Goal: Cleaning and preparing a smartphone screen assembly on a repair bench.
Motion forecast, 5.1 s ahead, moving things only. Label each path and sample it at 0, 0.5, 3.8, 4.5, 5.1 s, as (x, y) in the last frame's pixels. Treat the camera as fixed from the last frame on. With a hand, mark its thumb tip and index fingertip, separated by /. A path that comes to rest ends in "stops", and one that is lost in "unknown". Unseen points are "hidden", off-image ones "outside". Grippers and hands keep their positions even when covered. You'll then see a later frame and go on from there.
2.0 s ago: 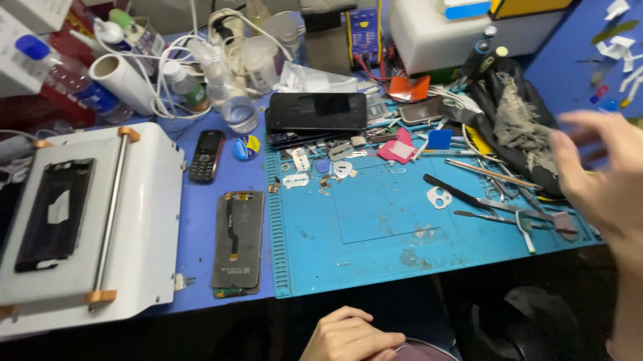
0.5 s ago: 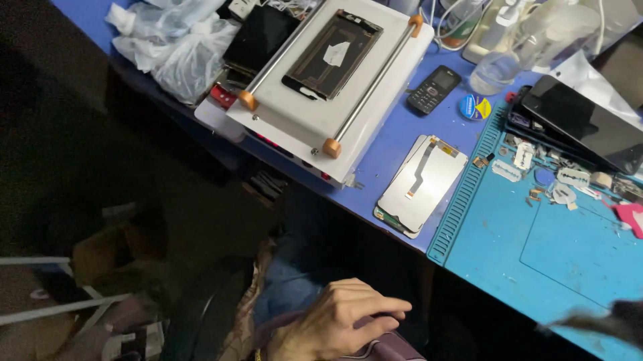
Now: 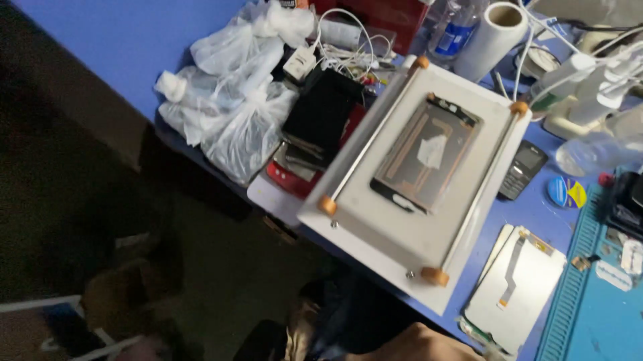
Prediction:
grey cleaning cloth: (573, 355) (454, 310) (512, 275) (521, 288) (488, 243)
clear plastic spray bottle: (598, 150) (598, 150) (598, 150) (598, 150) (536, 104)
left hand: outside/(490, 326) (453, 309)/(480, 280) (519, 256)/(511, 238) (517, 280)/(504, 281) (466, 229)/(474, 223)
right hand: (554, 340)/(550, 337) (511, 330)/(494, 324) outside/(641, 190) (575, 301)/(540, 282) (537, 71)/(541, 58)

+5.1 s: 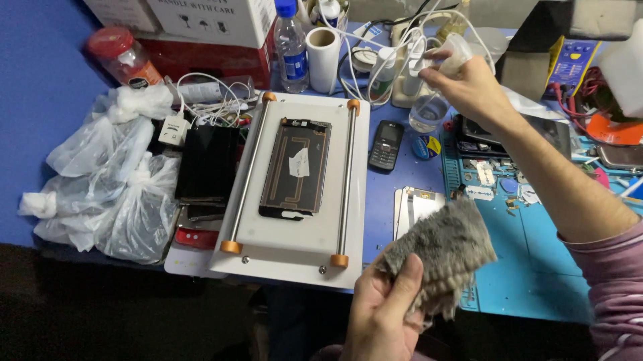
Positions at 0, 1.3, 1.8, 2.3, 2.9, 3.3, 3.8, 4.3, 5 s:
grey cleaning cloth: (442, 256) (449, 237) (408, 249) (407, 236) (326, 252) (383, 252) (406, 237) (317, 157) (317, 184)
clear plastic spray bottle: (436, 97) (554, 199) (438, 99) (429, 118) stops
left hand: (415, 257)/(423, 238) (437, 254)/(438, 214) (382, 282)/(389, 223) (347, 263)/(372, 221) (278, 224)/(281, 198) (304, 270)/(355, 240) (373, 289)/(380, 267) (243, 212)/(245, 185) (242, 215)/(247, 186)
right hand: (422, 73)/(421, 60) (569, 152)/(521, 172) (454, 48)/(433, 41) (432, 246)/(423, 214) (351, 273)/(370, 266) (428, 251)/(400, 226) (401, 252)/(385, 230) (328, 159)/(318, 155) (342, 183)/(319, 169)

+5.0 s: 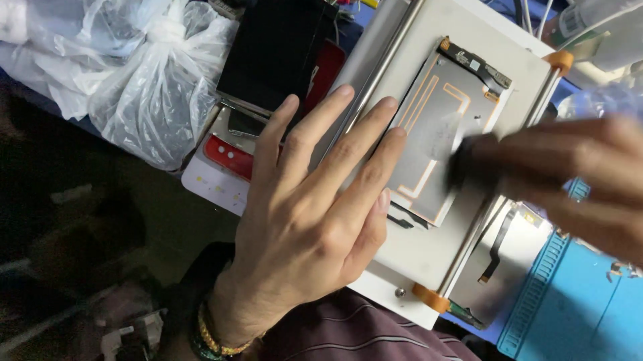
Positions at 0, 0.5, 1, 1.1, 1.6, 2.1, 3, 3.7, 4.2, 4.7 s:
grey cleaning cloth: (484, 163) (458, 208) (452, 237) (450, 241) (446, 240) (392, 222) (395, 227) (374, 213) (418, 234) (496, 214)
left hand: (382, 187)/(401, 134) (365, 199)/(400, 137) (352, 199)/(385, 138) (351, 202)/(382, 141) (315, 196)/(368, 130) (307, 188)/(372, 150) (317, 186)/(374, 158) (344, 184)/(393, 151) (328, 188)/(380, 164) (309, 193)/(373, 165)
right hand: (534, 184)/(511, 146) (497, 231)/(477, 200) (469, 265)/(461, 235) (462, 271)/(457, 246) (452, 250)/(445, 222) (406, 272)/(404, 230) (399, 238)/(396, 217) (397, 240)/(392, 219) (427, 235)/(411, 227) (503, 222)/(480, 191)

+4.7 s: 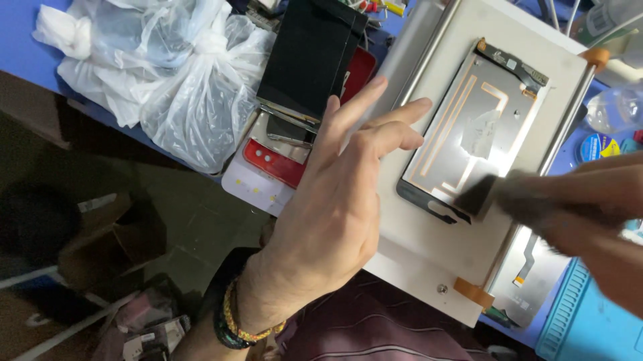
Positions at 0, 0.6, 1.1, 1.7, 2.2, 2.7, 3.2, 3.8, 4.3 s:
grey cleaning cloth: (527, 203) (432, 176) (468, 187) (422, 172) (494, 197) (498, 199) (511, 180) (536, 116) (518, 99)
left hand: (351, 177)/(413, 149) (368, 162)/(419, 135) (368, 158)/(415, 132) (392, 180)/(427, 127) (390, 187)/(442, 131) (407, 196)/(445, 129) (412, 194)/(445, 130) (410, 198)/(439, 142) (402, 199)/(429, 150)
right hand: (535, 211)/(511, 181) (464, 184)/(448, 182) (493, 189)/(468, 187) (454, 195)/(444, 178) (524, 197)/(503, 183) (527, 218)/(523, 197) (527, 209)/(524, 190) (541, 110)/(532, 115) (495, 88)/(513, 105)

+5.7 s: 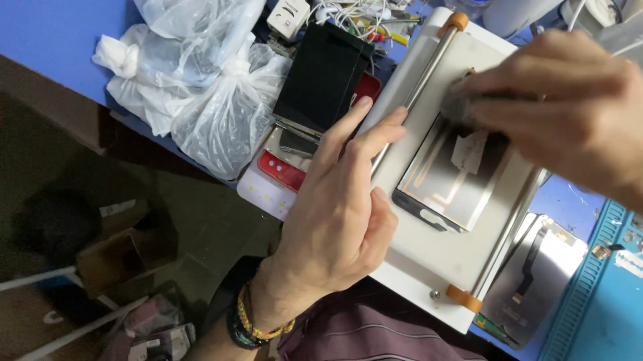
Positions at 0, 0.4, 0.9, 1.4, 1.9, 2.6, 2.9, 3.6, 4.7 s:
grey cleaning cloth: (464, 102) (413, 196) (406, 186) (457, 232) (559, 257) (510, 213) (514, 210) (535, 159) (494, 217)
left hand: (365, 196)/(401, 132) (365, 198)/(407, 137) (373, 193)/(413, 139) (383, 203)/(419, 147) (391, 205)/(429, 155) (416, 194)/(420, 145) (427, 200)/(423, 148) (410, 196)/(429, 147) (407, 185)/(429, 138)
right hand: (464, 125)/(451, 134) (428, 193)/(423, 184) (416, 203)/(423, 197) (468, 254)/(463, 228) (579, 254)/(546, 245) (524, 222)/(508, 217) (521, 217)/(513, 221) (544, 186)/(551, 190) (514, 227)/(510, 218)

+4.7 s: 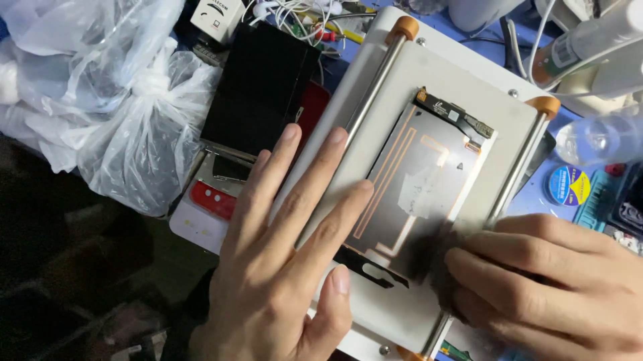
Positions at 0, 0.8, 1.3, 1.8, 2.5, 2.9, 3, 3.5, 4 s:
grey cleaning cloth: (454, 269) (500, 159) (470, 228) (504, 140) (515, 138) (517, 98) (506, 105) (475, 104) (471, 103)
left hand: (334, 264)/(367, 189) (333, 265)/(363, 189) (339, 267)/(367, 187) (345, 277)/(372, 189) (340, 276)/(371, 191) (342, 280)/(369, 195) (340, 279)/(369, 194) stops
right hand: (476, 285)/(472, 270) (517, 199)/(513, 188) (496, 245)/(491, 228) (519, 179)/(522, 157) (552, 159)/(536, 147) (526, 97)/(520, 105) (509, 111)/(505, 95) (502, 94)/(488, 109) (495, 106)/(488, 111)

